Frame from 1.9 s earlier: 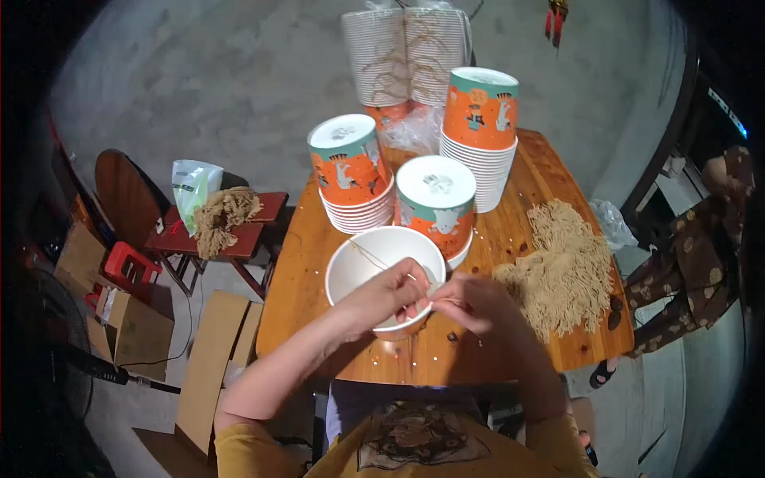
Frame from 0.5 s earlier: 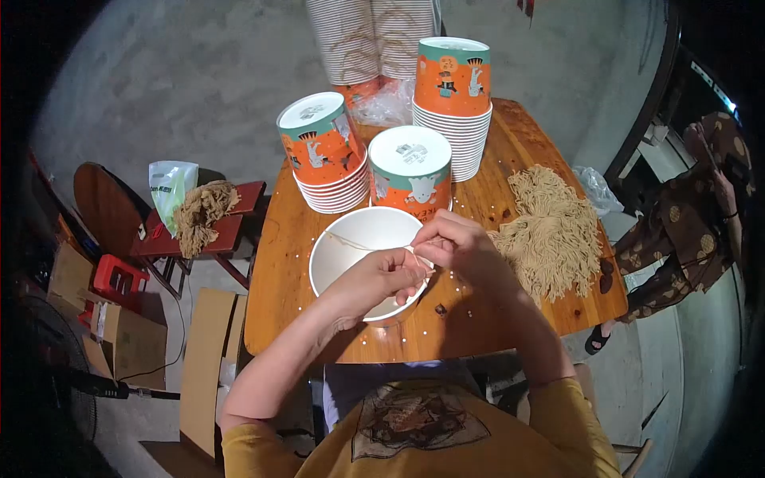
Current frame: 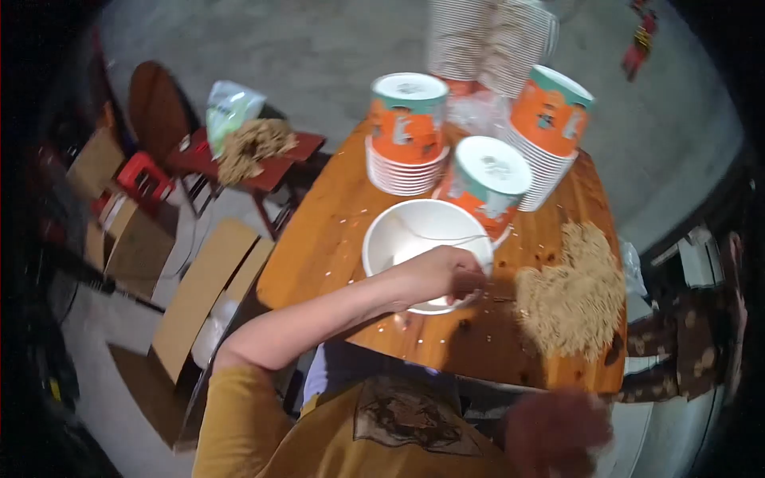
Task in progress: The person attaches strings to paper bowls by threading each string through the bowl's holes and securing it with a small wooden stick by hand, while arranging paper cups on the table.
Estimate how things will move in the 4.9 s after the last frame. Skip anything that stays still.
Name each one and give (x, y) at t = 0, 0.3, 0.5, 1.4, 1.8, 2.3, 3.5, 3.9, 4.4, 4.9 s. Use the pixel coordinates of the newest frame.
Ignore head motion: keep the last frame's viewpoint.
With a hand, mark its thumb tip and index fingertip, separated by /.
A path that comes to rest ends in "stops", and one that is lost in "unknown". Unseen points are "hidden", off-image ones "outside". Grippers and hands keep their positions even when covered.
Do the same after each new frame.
orange and teal paper bucket: (427, 256) (429, 254) (431, 253) (433, 254) (437, 253) (437, 252) (445, 251) stops
tan twine string: (440, 239) (442, 239) (443, 238) (446, 236) (452, 236) (452, 236) (465, 234) stops
left hand: (482, 285)/(478, 291) (490, 284)/(484, 290) (490, 282)/(484, 287) (493, 279)/(485, 287) (490, 282)/(488, 286) (491, 282)/(490, 287) (494, 272)/(492, 278) (496, 275)/(494, 281) stops
right hand: (546, 350)/(551, 348) outside outside outside outside (487, 464)/outside (502, 284)/(513, 279) (501, 284)/(508, 281) (500, 283)/(508, 278) (511, 269)/(510, 263)

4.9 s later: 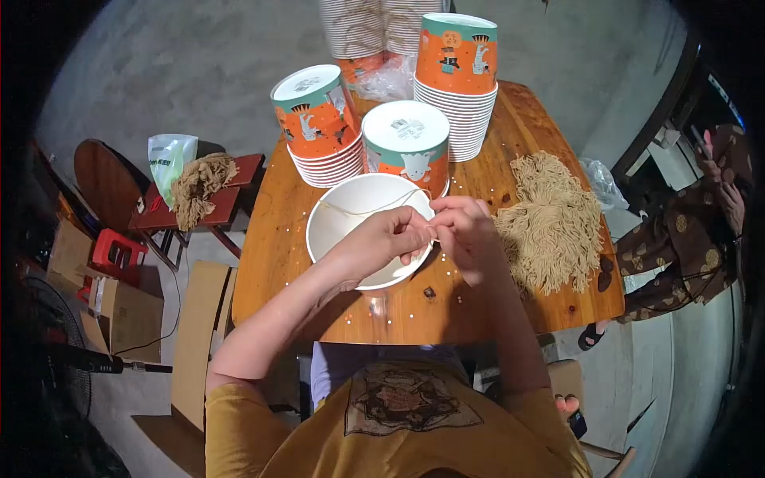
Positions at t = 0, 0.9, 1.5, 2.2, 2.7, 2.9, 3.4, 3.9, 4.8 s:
orange and teal paper bucket: (371, 232) (376, 230) (380, 230) (381, 231) stops
tan twine string: (387, 204) (427, 221) (438, 221) (439, 237) (430, 242) (433, 242) (433, 244) (431, 247) (443, 237)
left hand: (432, 238)/(429, 241) (434, 235)/(433, 238) (438, 237)/(438, 240) (434, 240)/(438, 233) (431, 250)/(434, 221) (432, 251)/(435, 220) (428, 248)/(425, 240) (426, 249)/(422, 245) (441, 251)/(436, 218)
right hand: (444, 226)/(440, 220) (435, 223)/(435, 216) (443, 254)/(454, 249) (445, 250)/(449, 247) (441, 253)/(450, 244) (442, 250)/(450, 245) (443, 254)/(450, 249) (442, 253)/(447, 250) (450, 251)/(460, 245)

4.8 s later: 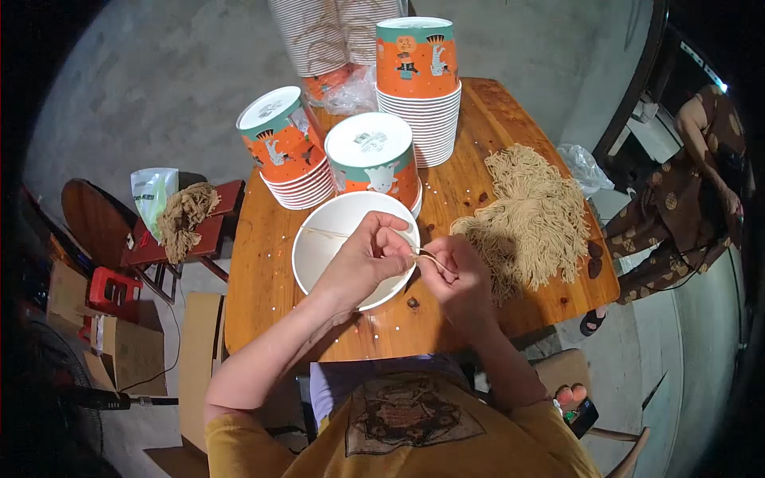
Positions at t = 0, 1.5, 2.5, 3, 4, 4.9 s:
tan twine string: (414, 249) (419, 262) (415, 263) (415, 256) (370, 238) (367, 235)
left hand: (412, 263)/(405, 230) (410, 262)/(409, 250) (405, 261)/(401, 248) (403, 264)/(396, 253) (388, 302)/(378, 291) (385, 280)/(375, 284)
right hand: (423, 262)/(432, 255) (431, 264)/(429, 267) (432, 273)/(438, 262) (433, 278)/(434, 271) (406, 274)/(407, 262) (397, 274)/(398, 262)

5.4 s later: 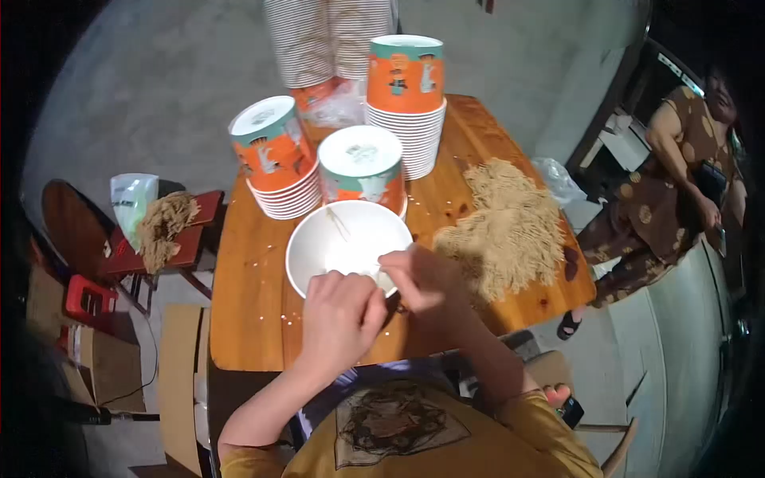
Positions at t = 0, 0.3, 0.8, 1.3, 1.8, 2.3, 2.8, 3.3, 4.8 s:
orange and teal paper bucket: (349, 255) (346, 256) (340, 258) (340, 268) (349, 264) (302, 306) (257, 241) (252, 87) (271, 139)
tan twine string: (344, 232) (346, 238) (351, 245) (353, 260) (362, 254) (368, 281) (280, 181) hidden hidden
left hand: (377, 297)/(368, 299) (370, 300)/(364, 300) (351, 310)/(348, 305) (357, 319)/(346, 316) (327, 324)/(326, 313) (246, 298)/(249, 285) (191, 208)/(196, 194) (183, 89)/(212, 79) (367, 241)/(318, 190)
right hand: (390, 274)/(386, 264) (384, 268)/(382, 261) (382, 272)/(374, 262) (374, 281)/(364, 277) (386, 272)/(384, 258) (398, 297)/(406, 287) (332, 270)/(331, 218) (300, 46)/(307, 51) (347, 169)/(351, 158)

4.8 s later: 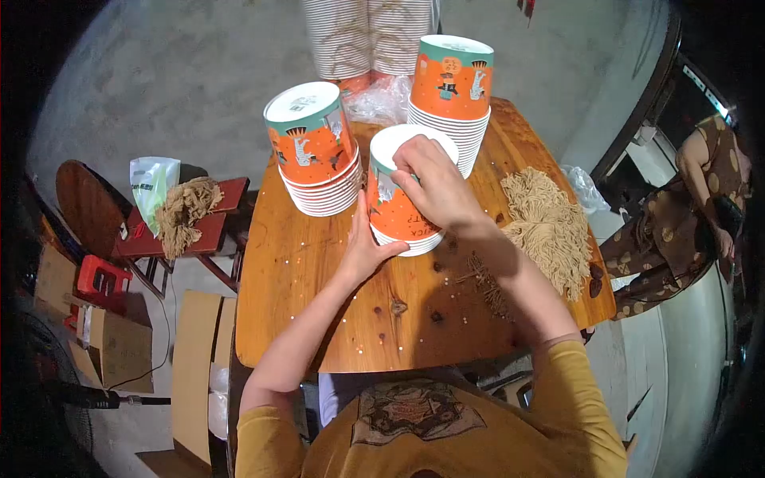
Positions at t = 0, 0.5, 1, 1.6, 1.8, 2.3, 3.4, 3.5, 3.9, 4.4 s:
orange and teal paper bucket: (410, 183) (412, 172) (413, 168) (411, 151) (428, 103) (404, 250) (363, 259) stops
tan twine string: hidden hidden hidden hidden hidden hidden (448, 337) (413, 333) (404, 341) (410, 329)
left hand: (407, 246)/(359, 190) (403, 236)/(367, 193) (403, 232)/(364, 192) (409, 238)/(363, 197) (403, 234)/(362, 194) (362, 322)/(361, 303) (372, 391)/(363, 356) (378, 383)/(369, 358) (393, 335)/(396, 333) (408, 331)/(408, 330)
right hand: (399, 176)/(404, 165) (401, 171)/(403, 156) (399, 164)/(403, 148) (404, 126)/(411, 113) (499, 78)/(503, 71) (494, 251)/(489, 251) (385, 397)/(386, 380) (389, 392)/(383, 378) (436, 306)/(426, 289) (415, 324)/(410, 319)

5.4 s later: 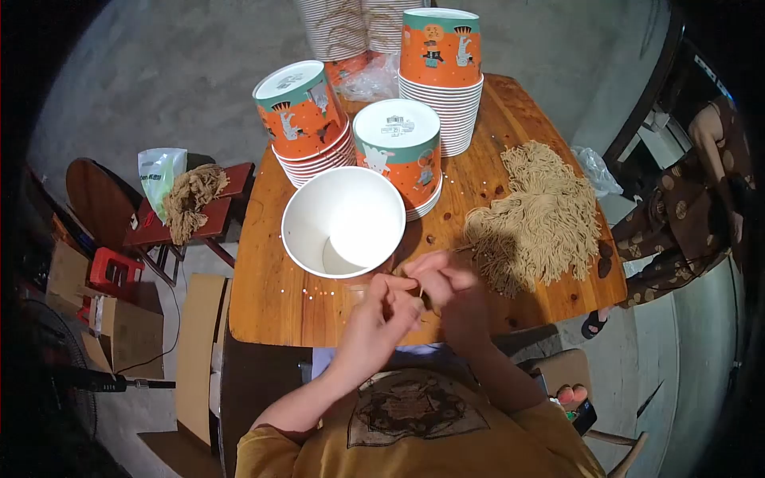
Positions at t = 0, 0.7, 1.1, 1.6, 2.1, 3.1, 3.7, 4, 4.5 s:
orange and teal paper bucket: (343, 225) (316, 235) (309, 241) (320, 239) (331, 234) (342, 230) (333, 229) (332, 231) (324, 234)
tan twine string: (421, 293) (458, 255) (430, 280) (438, 284) (446, 282) (380, 250) (378, 255) (379, 253) (379, 244)
left hand: (412, 296)/(410, 292) (297, 252)/(302, 237) (281, 260)/(291, 230) (307, 268)/(316, 246) (331, 259)/(337, 247) (347, 267)/(352, 244) (360, 271)/(371, 241) (362, 256)/(373, 247) (369, 236)/(362, 243)
right hand: (424, 275)/(417, 272) (383, 248)/(388, 245) (343, 248)/(343, 241) (351, 259)/(350, 252) (363, 268)/(357, 261) (385, 259)/(389, 252) (376, 254)/(386, 247) (381, 252)/(390, 246) (384, 251)/(388, 248)

